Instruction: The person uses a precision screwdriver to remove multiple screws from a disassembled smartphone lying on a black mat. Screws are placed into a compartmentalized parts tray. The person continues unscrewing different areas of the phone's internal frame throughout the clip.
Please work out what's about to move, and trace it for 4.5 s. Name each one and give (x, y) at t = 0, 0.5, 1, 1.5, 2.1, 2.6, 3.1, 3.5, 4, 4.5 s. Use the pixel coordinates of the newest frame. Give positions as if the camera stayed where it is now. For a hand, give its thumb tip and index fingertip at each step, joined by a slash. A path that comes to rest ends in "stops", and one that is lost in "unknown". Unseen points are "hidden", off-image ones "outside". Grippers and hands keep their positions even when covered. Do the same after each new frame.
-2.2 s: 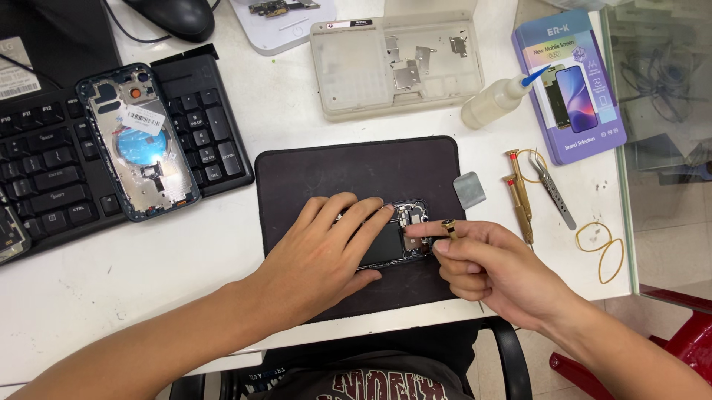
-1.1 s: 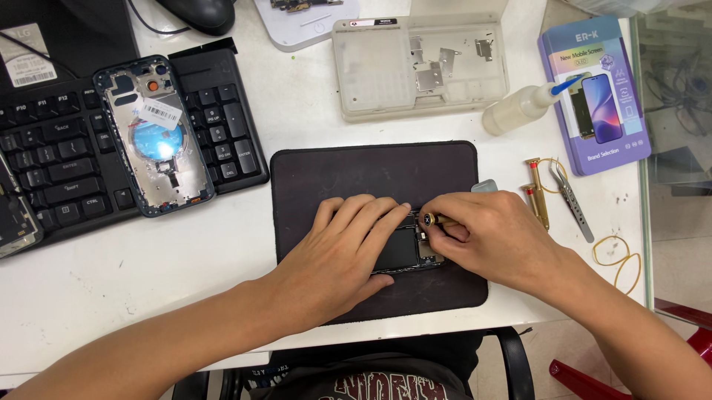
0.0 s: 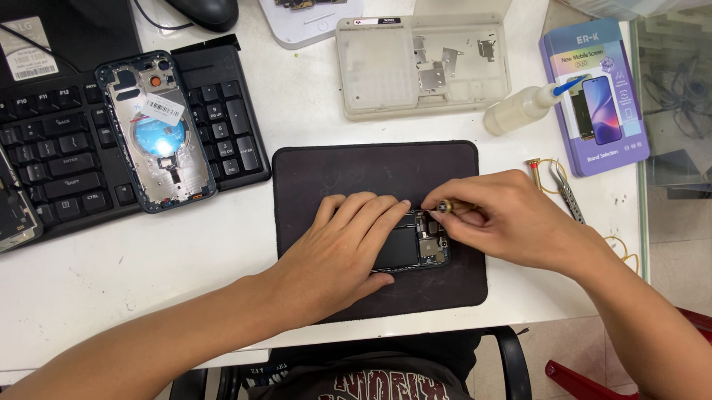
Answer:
gold screwdriver with black band: (443, 208) (441, 231) (433, 228) (626, 209) (525, 192) (503, 209) (501, 209) (493, 213) (482, 219) (471, 225)
left hand: (387, 286)/(402, 209) (388, 287)/(403, 210) (388, 286)/(401, 209) (382, 288)/(404, 215) (384, 292)/(428, 237) stops
right hand: (442, 222)/(425, 204) (443, 237)/(424, 221) (435, 233)/(430, 221) (630, 204)/(571, 199) (487, 211)/(512, 156) (462, 232)/(493, 192) (457, 232)/(486, 195) (455, 247)/(478, 237) (456, 260)/(436, 221) (463, 256)/(438, 198)

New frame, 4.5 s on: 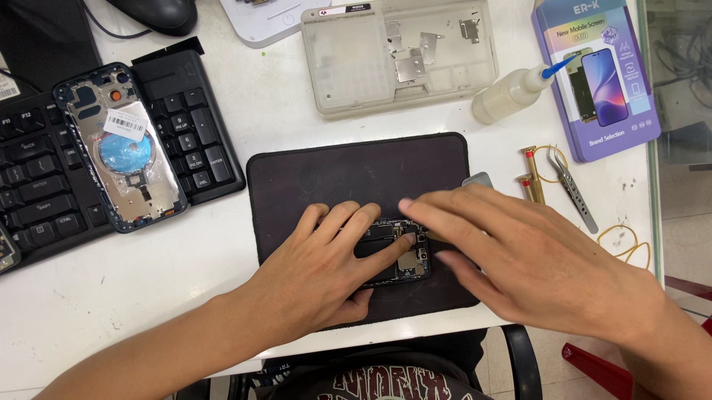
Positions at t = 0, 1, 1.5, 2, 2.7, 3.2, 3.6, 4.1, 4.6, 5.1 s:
gold screwdriver with black band: (439, 238) (523, 208) (584, 204) (541, 203) stops
gold screwdriver with blue band: hidden hidden hidden hidden hidden hidden hidden hidden (550, 271) (452, 224)
left hand: (367, 297)/(408, 242) (439, 242)/(433, 231) (405, 227)/(380, 226) (390, 261)/(386, 250) (471, 305)/(457, 297) (467, 341)/(448, 328) (442, 335)/(429, 322) (371, 207)/(352, 217) (382, 235)/(367, 228) (382, 239)/(370, 232)
right hand: (446, 262)/(412, 203) (501, 211)/(531, 148) (561, 223)/(587, 162) (710, 259)/outside (401, 104)/(399, 100) (397, 108)/(398, 108) (439, 116)/(441, 104) (490, 193)/(510, 159) (471, 255)/(510, 226) (428, 236)/(445, 191)

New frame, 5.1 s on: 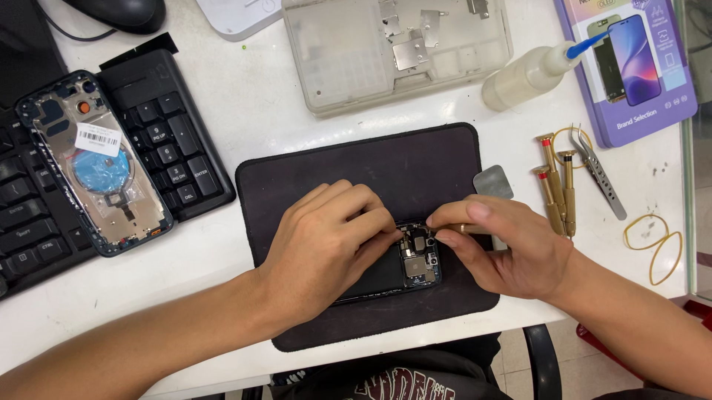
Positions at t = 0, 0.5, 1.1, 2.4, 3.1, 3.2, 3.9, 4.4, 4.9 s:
gold screwdriver with blue band: (473, 229) (468, 234) hidden (493, 235) (502, 209) (518, 208) (695, 200) (697, 197) (688, 192)
left hand: (397, 242)/(384, 235) (398, 242)/(383, 238) (398, 242)/(381, 238) (396, 241)/(396, 232) (414, 240)/(412, 229) (412, 234)/(411, 225) (456, 44)/(457, 45) (480, 45)/(474, 51) (482, 44)/(486, 42)
right hand: (446, 238)/(466, 197) (434, 241)/(450, 201) (468, 256)/(444, 248) (467, 249)/(482, 159) (481, 220)/(499, 132) (499, 212)/(530, 127) (656, 183)/outside (658, 180)/outside (651, 177)/outside

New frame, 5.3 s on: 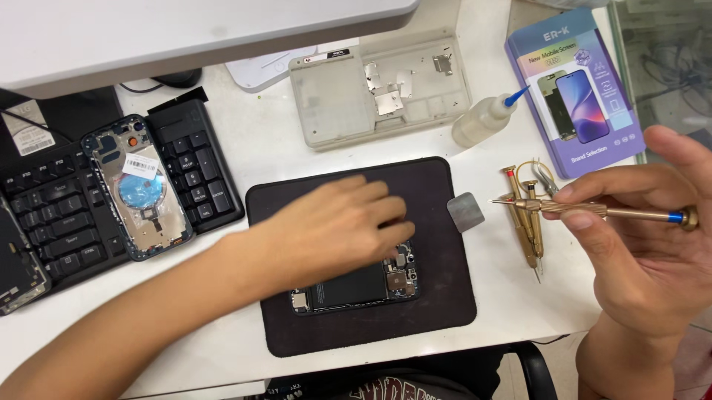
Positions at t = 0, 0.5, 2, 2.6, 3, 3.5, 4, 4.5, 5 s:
opened smartphone with battery and logic board: (354, 278) (368, 294) (367, 305) (363, 309) (364, 310) (365, 311) (362, 308) (372, 306) (360, 294)
gold screwdriver with blue band: (599, 210) (516, 253) (444, 268) (442, 261) (442, 262) (444, 264) (455, 256) (449, 260) (482, 265)
left hand: (385, 255)/(395, 231) (404, 317)/(363, 224) (354, 257)/(395, 224) (356, 274)/(357, 254) (349, 268)/(352, 259) (339, 263)/(340, 263) (358, 285)/(342, 246) (387, 340)/(349, 252) (370, 343)/(358, 241)
right hand: (572, 197)/(656, 136) (499, 246)/(544, 201) (422, 277)/(428, 243) (420, 266)/(428, 235) (424, 264)/(432, 235) (424, 268)/(432, 237) (442, 260)/(459, 226) (438, 264)/(449, 231) (471, 279)/(475, 233)

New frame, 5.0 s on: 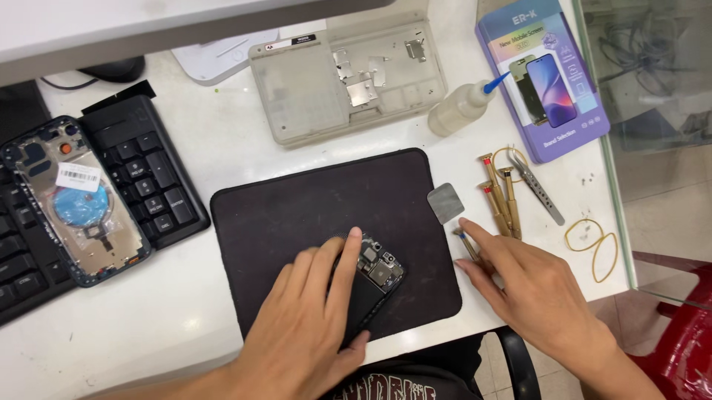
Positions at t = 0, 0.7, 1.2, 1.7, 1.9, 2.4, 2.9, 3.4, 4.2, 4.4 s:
gold screwdriver with blue band: (475, 256) (493, 249) (497, 246) (500, 245) (465, 238) (453, 230) (439, 234) stops
left hand: (363, 341)/(347, 236) (363, 334)/(348, 245) (360, 333)/(347, 245) (347, 338)/(353, 250) (346, 337)/(350, 251) (344, 332)/(348, 253) (345, 333)/(350, 260) (342, 333)/(348, 259) (341, 337)/(341, 245) (340, 338)/(338, 244)
right hand: (464, 269)/(468, 223) (486, 261)/(487, 223) (492, 256)/(496, 217) (492, 256)/(495, 202) (467, 257)/(462, 214) (455, 246)/(455, 208) (400, 279)/(390, 251) (387, 278)/(377, 251) (374, 259)/(360, 240) (370, 261)/(357, 242)

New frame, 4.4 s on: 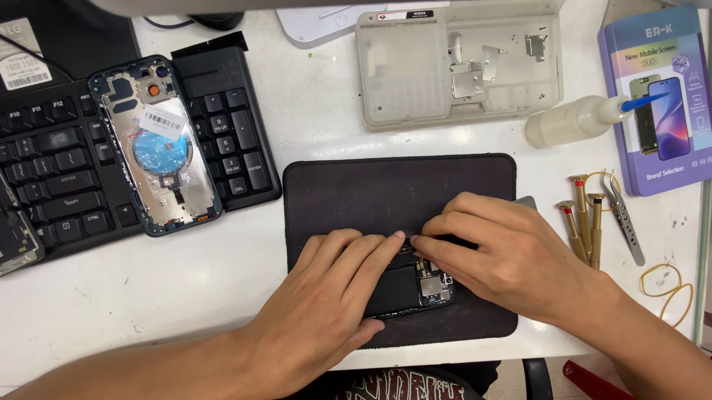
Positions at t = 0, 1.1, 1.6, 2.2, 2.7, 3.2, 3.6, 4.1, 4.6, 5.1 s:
left hand: (377, 330)/(395, 235) (377, 330)/(393, 237) (376, 332)/(391, 237) (378, 339)/(363, 250) (367, 339)/(354, 233) stops
right hand: (425, 257)/(417, 236) (429, 269)/(418, 241) (432, 269)/(419, 241) (432, 255)/(422, 239) (380, 280)/(373, 271) (375, 286)/(368, 272) (378, 285)/(370, 275) (377, 276)/(372, 267) (389, 281)/(380, 262) (382, 291)/(373, 271)

